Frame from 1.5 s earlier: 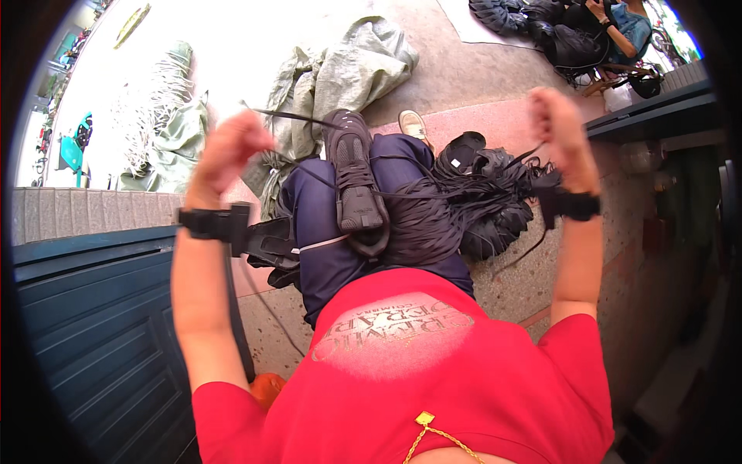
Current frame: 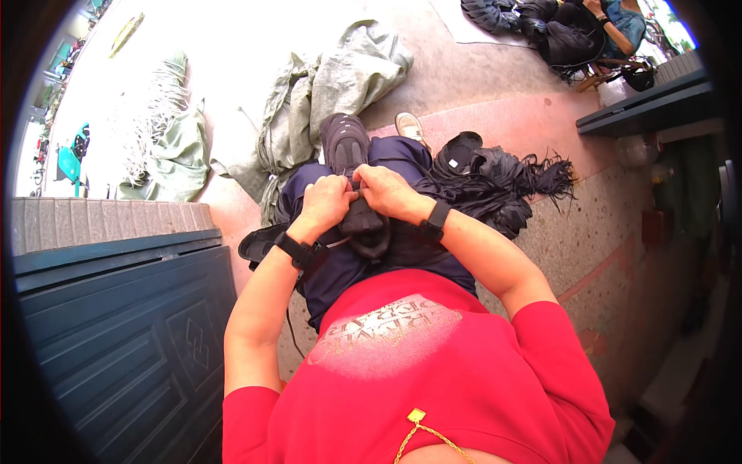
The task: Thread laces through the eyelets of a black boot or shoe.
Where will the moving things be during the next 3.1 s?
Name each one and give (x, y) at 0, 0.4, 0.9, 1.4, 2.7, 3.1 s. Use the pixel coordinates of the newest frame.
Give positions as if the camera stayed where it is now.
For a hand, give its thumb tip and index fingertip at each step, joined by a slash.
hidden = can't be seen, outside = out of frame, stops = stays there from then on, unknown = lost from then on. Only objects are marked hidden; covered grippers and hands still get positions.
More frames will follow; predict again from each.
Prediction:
left hand: (352, 196)/(343, 193) (344, 186)/(347, 181) (338, 190)/(337, 193) (353, 193)/(351, 197) (351, 190)/(344, 196) (171, 176)/(176, 171)
right hand: (364, 189)/(359, 177) (356, 190)/(352, 187) (364, 180)/(362, 182) (355, 169)/(349, 163) (364, 195)/(361, 188) (536, 157)/(534, 154)

